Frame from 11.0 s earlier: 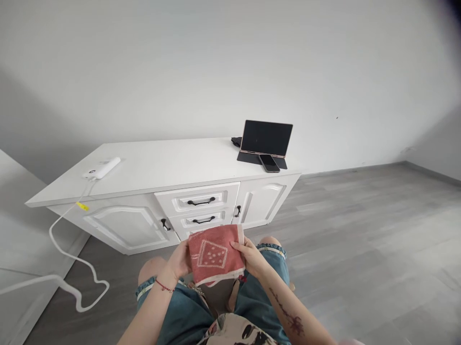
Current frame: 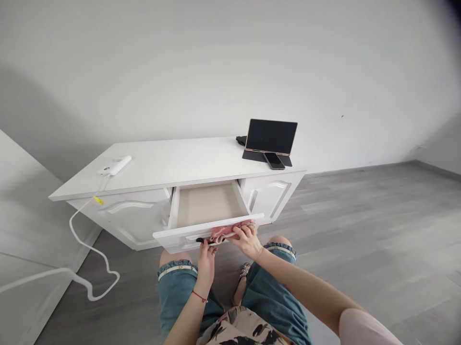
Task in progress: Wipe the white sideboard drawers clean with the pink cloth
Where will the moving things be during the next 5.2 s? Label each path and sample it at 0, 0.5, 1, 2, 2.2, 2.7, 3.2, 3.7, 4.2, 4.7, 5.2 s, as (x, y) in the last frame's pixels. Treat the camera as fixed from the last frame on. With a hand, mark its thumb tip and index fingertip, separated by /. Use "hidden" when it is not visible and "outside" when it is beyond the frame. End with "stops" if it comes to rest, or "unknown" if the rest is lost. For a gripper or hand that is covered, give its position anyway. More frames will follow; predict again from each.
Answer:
pink cloth: (229, 232) (183, 241) (188, 247) (249, 235) (255, 227) (241, 227) (219, 234) (238, 229) (249, 232) (232, 238) (252, 225)
left hand: (206, 239)/(208, 239) (202, 251)/(207, 247) (208, 260)/(211, 255) (213, 239)/(211, 239) (213, 239)/(212, 240) (213, 239)/(211, 241) (211, 243)/(211, 242) (211, 239)/(211, 238) stops
right hand: (231, 239)/(223, 237) (180, 260)/(175, 258) (182, 263)/(182, 259) (246, 242)/(242, 242) (253, 234)/(247, 234) (241, 230)/(233, 231) (215, 245)/(214, 243) (237, 235)/(233, 234) (248, 238)/(243, 237) (229, 244)/(226, 243) (254, 231)/(251, 232)

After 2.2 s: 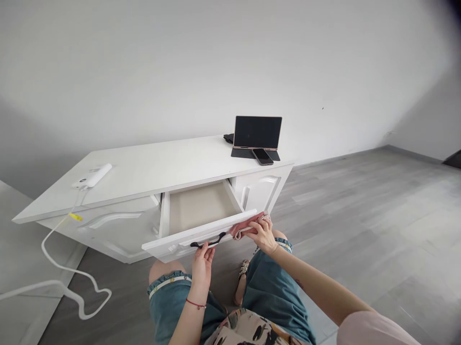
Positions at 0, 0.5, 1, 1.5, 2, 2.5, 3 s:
pink cloth: (249, 225) (234, 228) (213, 237) (232, 230) (243, 232) (227, 240) (246, 224)
right hand: (248, 232)/(242, 234) (235, 231)/(226, 233) (209, 250)/(209, 247) (231, 236)/(227, 236) (243, 237)/(238, 237) (224, 246)/(222, 246) (247, 230)/(245, 231)

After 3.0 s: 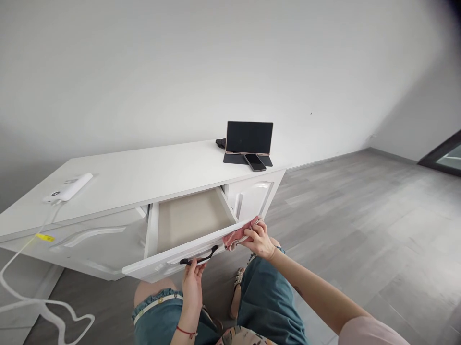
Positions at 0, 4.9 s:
pink cloth: (240, 235) (242, 218)
white drawer with black handle: (193, 252) (189, 208)
left hand: (196, 258)/(195, 260) (196, 242)/(194, 241)
right hand: (242, 241)/(240, 243) (241, 223)/(243, 215)

